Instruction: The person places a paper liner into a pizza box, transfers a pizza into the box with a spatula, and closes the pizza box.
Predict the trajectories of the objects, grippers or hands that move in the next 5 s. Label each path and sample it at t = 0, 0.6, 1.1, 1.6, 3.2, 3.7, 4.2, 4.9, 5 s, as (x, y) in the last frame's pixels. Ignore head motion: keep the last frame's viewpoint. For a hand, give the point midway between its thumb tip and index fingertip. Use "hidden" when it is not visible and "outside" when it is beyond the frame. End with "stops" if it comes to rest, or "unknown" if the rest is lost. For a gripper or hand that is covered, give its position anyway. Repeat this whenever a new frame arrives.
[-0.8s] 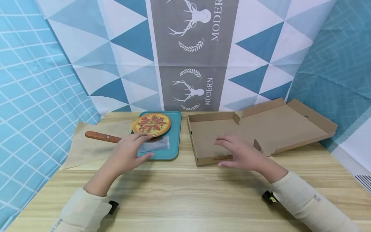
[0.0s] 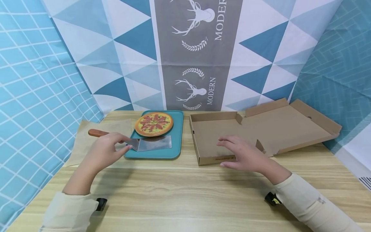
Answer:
brown paper liner: (84, 143) (84, 143) (84, 143) (84, 143) (101, 143) (100, 143) (100, 142) (91, 117) (91, 112)
left hand: (125, 146) (101, 135) (91, 135) (78, 139) (73, 156) unknown

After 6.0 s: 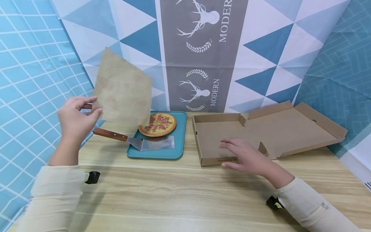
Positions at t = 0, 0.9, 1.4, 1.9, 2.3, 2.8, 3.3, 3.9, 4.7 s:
brown paper liner: (123, 92) (163, 99) (184, 106) (192, 113) (198, 118) (197, 128) (200, 130) (201, 125) (208, 125)
left hand: (92, 103) (132, 113) (151, 119) (158, 124) (157, 121) (160, 126) (164, 129) (166, 124) (177, 123)
right hand: (218, 157) (206, 143) (209, 129) (217, 125) (225, 126) (226, 132) (230, 133) (245, 133) (264, 145)

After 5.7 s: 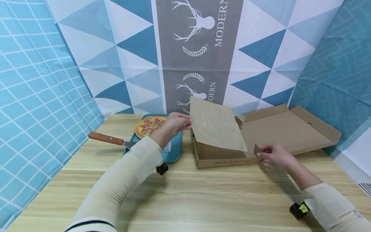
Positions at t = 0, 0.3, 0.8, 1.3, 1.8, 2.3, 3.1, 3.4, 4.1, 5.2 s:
brown paper liner: (216, 124) (218, 129) (224, 131) (229, 137) (228, 140) (227, 141) (228, 141) (229, 142) (227, 141) (221, 141)
left hand: (189, 121) (193, 123) (198, 123) (200, 130) (195, 133) (206, 143) (213, 155) (211, 156) (212, 155) (216, 149)

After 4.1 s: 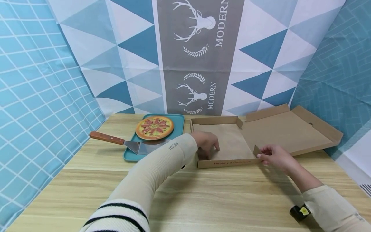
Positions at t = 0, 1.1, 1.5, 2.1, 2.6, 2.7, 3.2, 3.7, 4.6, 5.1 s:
brown paper liner: (225, 142) (216, 138) stops
left hand: (212, 155) (216, 149) (215, 147) (208, 146) (192, 147) (189, 147) (170, 147) (149, 141) (106, 141) (104, 145)
right hand: (257, 156) (259, 152) (255, 148) (241, 148) (231, 150) (228, 150) (219, 150) (208, 151) (202, 155) (202, 157)

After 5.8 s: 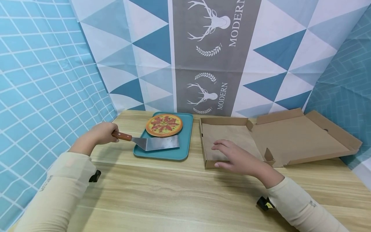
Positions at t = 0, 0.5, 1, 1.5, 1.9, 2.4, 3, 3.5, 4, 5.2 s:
metal spatula with wooden handle: (140, 142) (139, 139) (147, 136) (163, 133) (182, 132) (214, 136) (211, 131) (200, 125) (173, 126) (143, 136)
left hand: (112, 140) (110, 137) (118, 135) (136, 130) (154, 128) (174, 130) (177, 141) (171, 141) (149, 139) (118, 145)
right hand: (211, 158) (212, 158) (212, 158) (206, 155) (196, 144) (186, 134) (184, 137) (172, 138) (172, 134) (179, 137)

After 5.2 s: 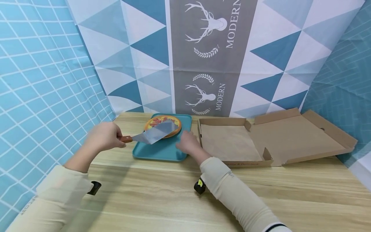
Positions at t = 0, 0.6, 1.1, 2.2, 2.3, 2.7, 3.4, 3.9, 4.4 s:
metal spatula with wooden handle: (142, 137) (132, 145) (126, 148) (131, 146) (133, 147) (139, 145) (150, 140) (157, 136) (154, 138)
small round pizza: (162, 123) (162, 123) (162, 123) (162, 123) (162, 123) (162, 126) (168, 122) (174, 123) (173, 124)
left hand: (117, 146) (103, 149) (95, 149) (108, 152) (110, 152) (118, 152) (133, 147) (144, 141) (139, 144)
right hand: (178, 138) (183, 144) stops

